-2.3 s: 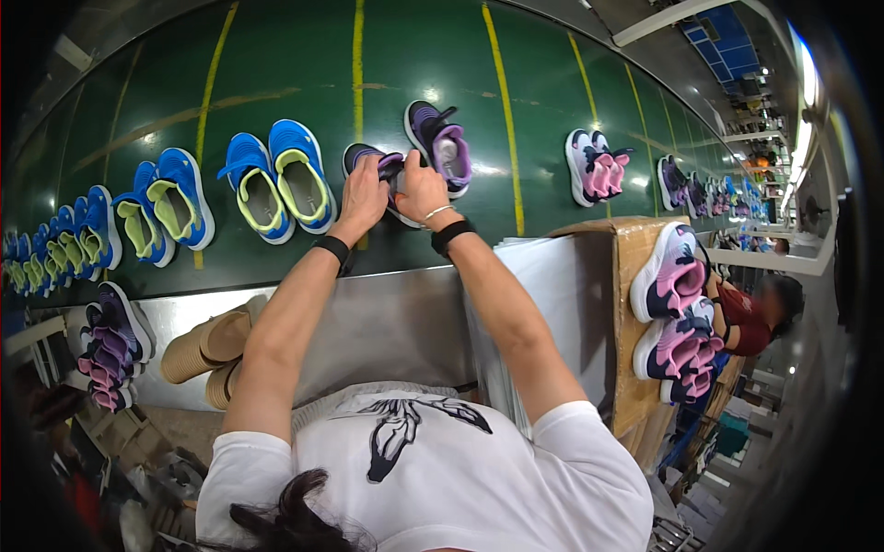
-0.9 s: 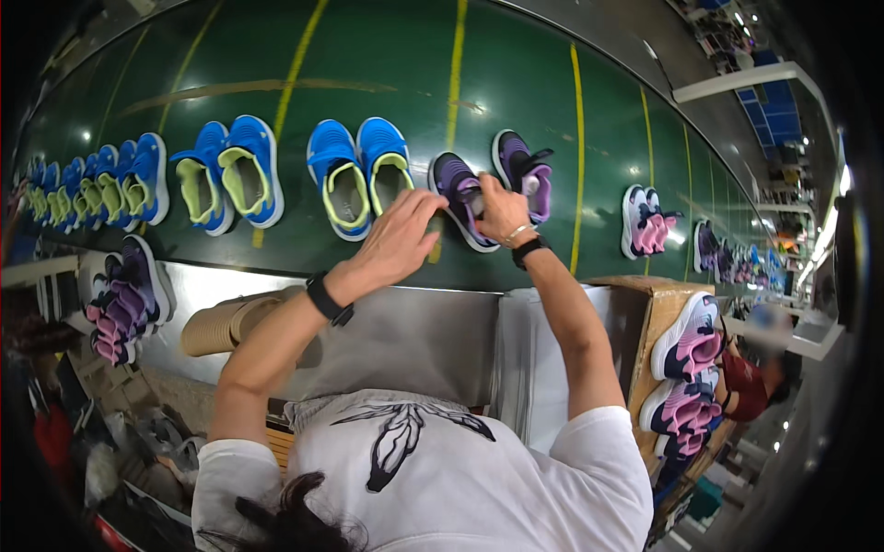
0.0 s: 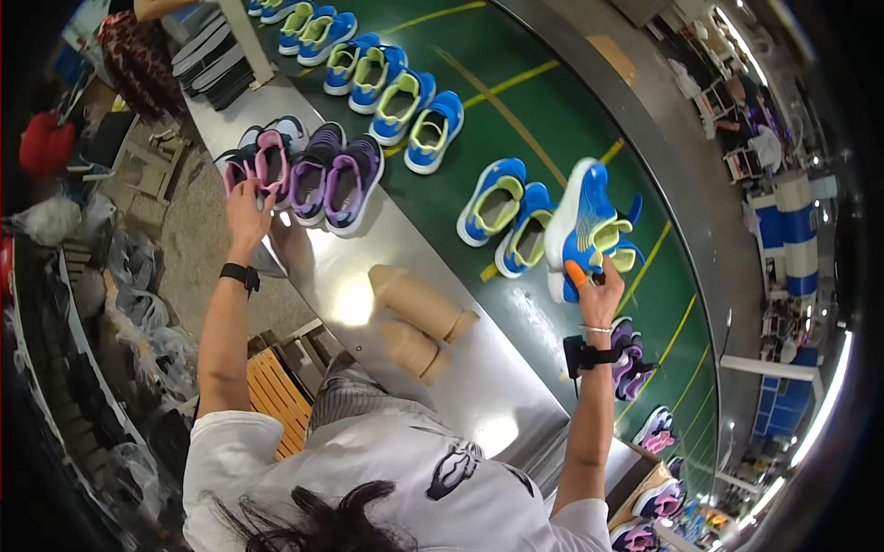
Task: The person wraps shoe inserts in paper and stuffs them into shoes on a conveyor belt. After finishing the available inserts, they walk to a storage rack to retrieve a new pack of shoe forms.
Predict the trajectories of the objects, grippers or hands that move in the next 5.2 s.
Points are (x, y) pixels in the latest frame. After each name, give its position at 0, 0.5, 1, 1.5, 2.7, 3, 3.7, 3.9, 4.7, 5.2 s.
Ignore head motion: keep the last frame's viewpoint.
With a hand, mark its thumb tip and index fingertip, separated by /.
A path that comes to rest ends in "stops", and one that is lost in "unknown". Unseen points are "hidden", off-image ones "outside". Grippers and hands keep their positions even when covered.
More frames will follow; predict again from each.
pair of blue and lime sneakers: (587, 229) (301, 94) (280, 106) stops
pair of pink, navy and white sneakers: (260, 160) (273, 192) (259, 194) (340, 164) (560, 252) stops
pair of purple and black sneakers: (336, 179) (336, 179) (340, 185) (547, 225) (602, 314) stops
brown cardboard shoe insert: hidden hidden hidden hidden hidden (443, 315) (482, 442) (507, 447) hidden hidden
white wrapping paper sheet: hidden hidden hidden hidden hidden hidden (588, 484) (580, 475) (638, 438) (612, 395)
left hand: (270, 195)/(258, 180) (296, 241)/(283, 225) (277, 235)/(263, 213) (323, 246)/(312, 203) (457, 319)/(492, 287) (431, 327)/(459, 289) (485, 438)/(497, 431) (513, 446)/(521, 442) (608, 416)/(614, 418) (576, 405)/(595, 383)
right hand: (570, 268)/(586, 262) (281, 120)/(304, 103) (329, 243)/(327, 219) (523, 296)/(547, 272) (499, 320)/(500, 316) (434, 311)/(432, 306) (584, 468)/(601, 467) (576, 474)/(583, 471) (626, 460)/(652, 468) (602, 373)/(627, 373)

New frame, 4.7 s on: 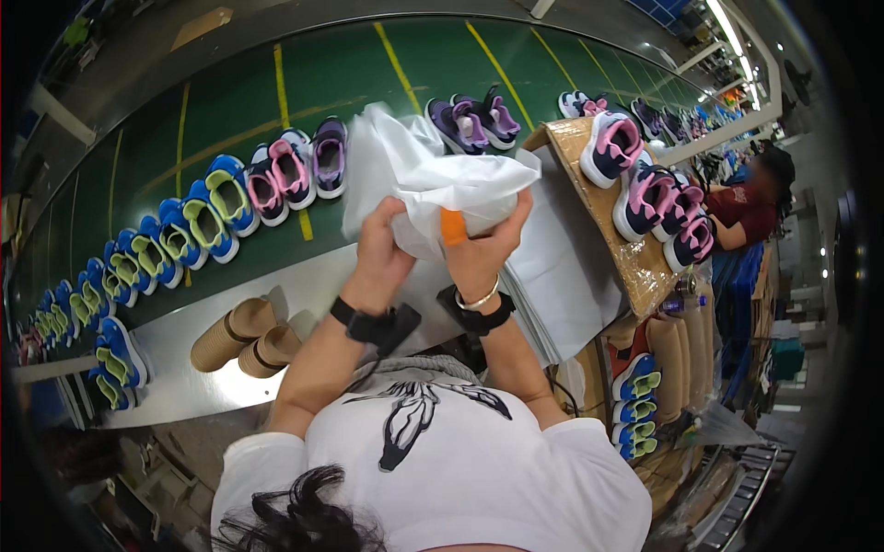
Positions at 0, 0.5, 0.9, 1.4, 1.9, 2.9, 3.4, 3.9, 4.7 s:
white wrapping paper sheet: (428, 179) (360, 197) (354, 180) (349, 170) (351, 177) (341, 163) hidden hidden hidden
brown cardboard shoe insert: hidden hidden hidden hidden hidden (249, 372) (291, 357) hidden hidden
white wrapping paper sheet: hidden hidden hidden hidden hidden hidden (532, 262) (472, 255) (420, 182)
left hand: (407, 200)/(427, 188) (371, 234)/(361, 204) (324, 183)/(325, 161) (346, 162)/(341, 156) (346, 163)/(344, 156) (265, 379)/(241, 353) (300, 392)/(295, 360) (370, 229)/(364, 193) (416, 178)/(425, 154)
right hand: (439, 207)/(502, 166) (347, 195)/(370, 163) (362, 211)/(375, 165) (347, 186)/(363, 163) (366, 172)/(364, 152) (257, 366)/(258, 362) (440, 230)/(447, 208) (359, 203)/(372, 164) (410, 190)/(461, 163)

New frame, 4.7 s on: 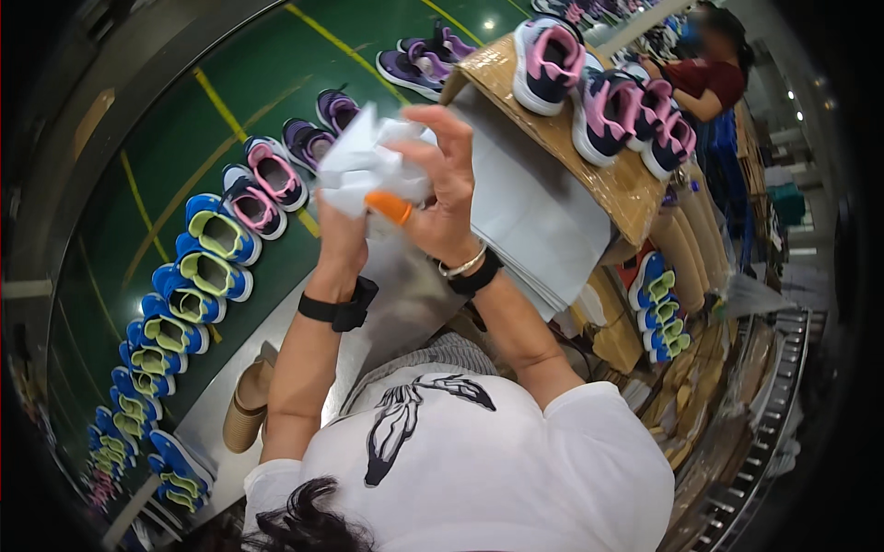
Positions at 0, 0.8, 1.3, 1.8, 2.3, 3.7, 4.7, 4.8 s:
white wrapping paper sheet: (373, 166) (340, 170) (350, 183) (374, 117) hidden hidden hidden hidden
white wrapping paper sheet: hidden hidden hidden hidden hidden (389, 297) (240, 294) (240, 298)
left hand: (368, 163)/(367, 136) (310, 184)/(314, 174) (367, 197)/(342, 171) (347, 107)/(335, 91) (352, 107)/(345, 97) (240, 409)/(209, 396) (316, 319)/(293, 277) (321, 317)/(302, 273)
right hand: (368, 183)/(405, 139) (369, 144)/(400, 115) (334, 161)/(350, 128) (387, 126)/(387, 101) (386, 106)/(386, 100) (252, 379)/(246, 382) (256, 293)/(214, 253) (253, 292)/(206, 260)

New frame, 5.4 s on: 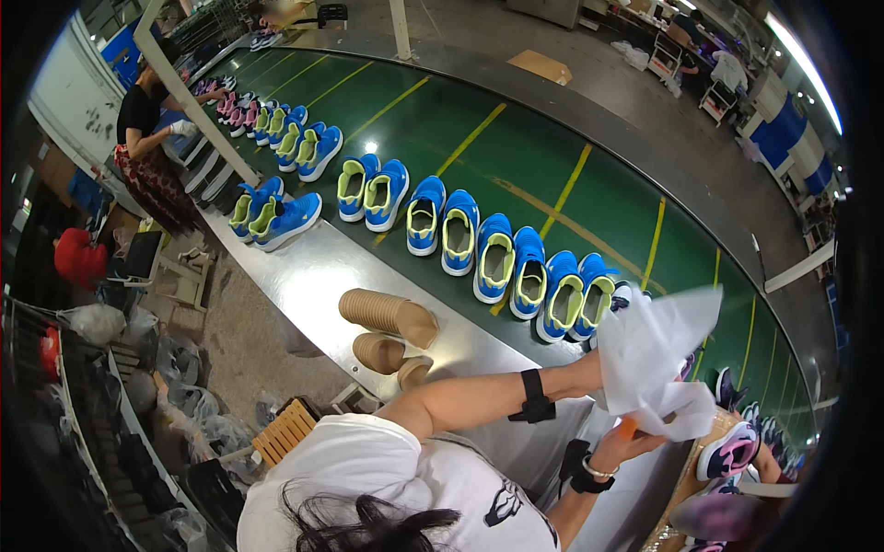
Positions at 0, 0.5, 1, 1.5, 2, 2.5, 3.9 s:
white wrapping paper sheet: (655, 362) (608, 383) (632, 365) (627, 335) (630, 339) hidden hidden
left hand: (638, 386)/(646, 366) (593, 401)/(605, 358) (622, 315)/(627, 307) (637, 324)/(637, 320) (637, 324)/(638, 321) (641, 319)/(649, 310) (454, 362)/(463, 330)
right hand: (646, 401)/(685, 403) (609, 376)/(633, 360) (631, 379)/(649, 368) (620, 341)/(634, 330) (638, 347)/(654, 331) (623, 324)/(636, 314) (514, 397)/(512, 394)

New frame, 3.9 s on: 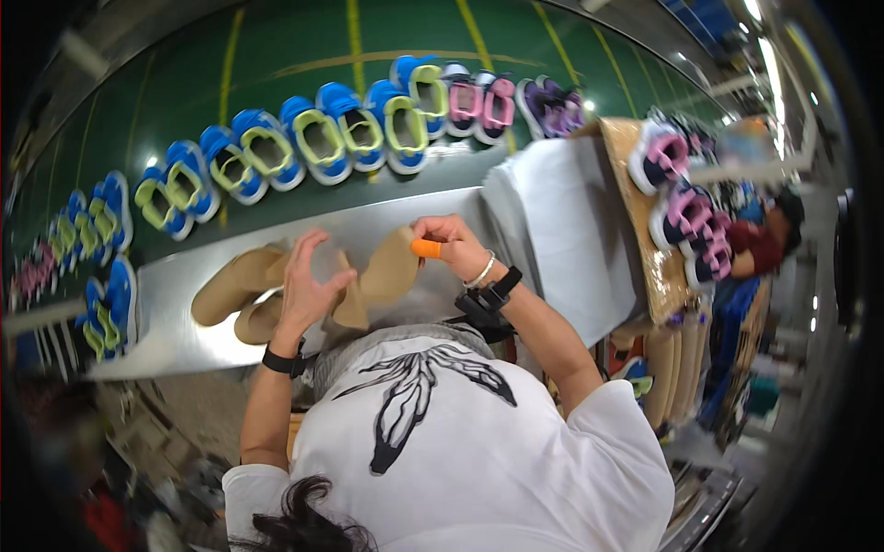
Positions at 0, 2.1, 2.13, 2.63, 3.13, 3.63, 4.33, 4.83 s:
white wrapping paper sheet: (566, 228) (481, 96) (483, 90) (523, 89) (509, 94) (518, 104) hidden hidden
brown cardboard shoe insert: (348, 297) (400, 294) stops
pair of blue and lime sneakers: (410, 110) (410, 110) (410, 110) (410, 110) (410, 110) (410, 110) (410, 110) (458, 103)
pair of blue and lime sneakers: (334, 134) (334, 134) (334, 134) (334, 134) (334, 134) (334, 134) (334, 134) (362, 121)
left hand: (345, 268)/(324, 235) (489, 118)/(490, 105) (488, 119)/(492, 106) (482, 93)/(486, 89) (502, 92)/(499, 86) (505, 84)/(504, 80) (487, 79)/(491, 61) (393, 143)/(391, 141)
right hand: (421, 248)/(417, 249) (485, 138)/(510, 96) (486, 135)/(511, 94) (523, 122)/(534, 105) (505, 105)/(518, 99) (526, 114)/(530, 100) (525, 104)/(534, 90) (463, 108)/(474, 96)

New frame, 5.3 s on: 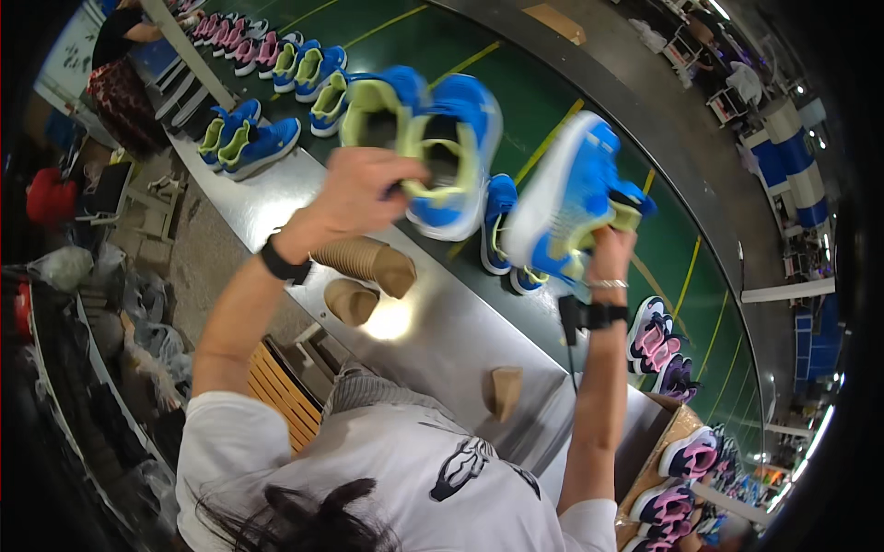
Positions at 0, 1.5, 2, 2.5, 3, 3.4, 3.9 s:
pair of blue and lime sneakers: (580, 200) (307, 169) (307, 169) (307, 169) (307, 169) (305, 170) (312, 188)
pair of blue and lime sneakers: (421, 145) (228, 178) stops
pair of blue and lime sneakers: (508, 237) (534, 239) (520, 165) (259, 136) (256, 145) (249, 138) (262, 135)
pair of blue and lime sneakers: (456, 184) (456, 184) (419, 146) (224, 115) stops
left hand: (404, 196)/(421, 179) (414, 220)/(449, 202) (397, 156)/(413, 150) (201, 138)/(213, 128) (215, 149)/(212, 130) (224, 159)/(222, 126) (242, 138)/(255, 115)
right hand: (592, 217)/(599, 199) (520, 273)/(539, 264) (520, 192)/(525, 185) (235, 159)/(253, 151) (235, 166)/(248, 145) (293, 196)/(298, 185) (321, 203)/(323, 205)

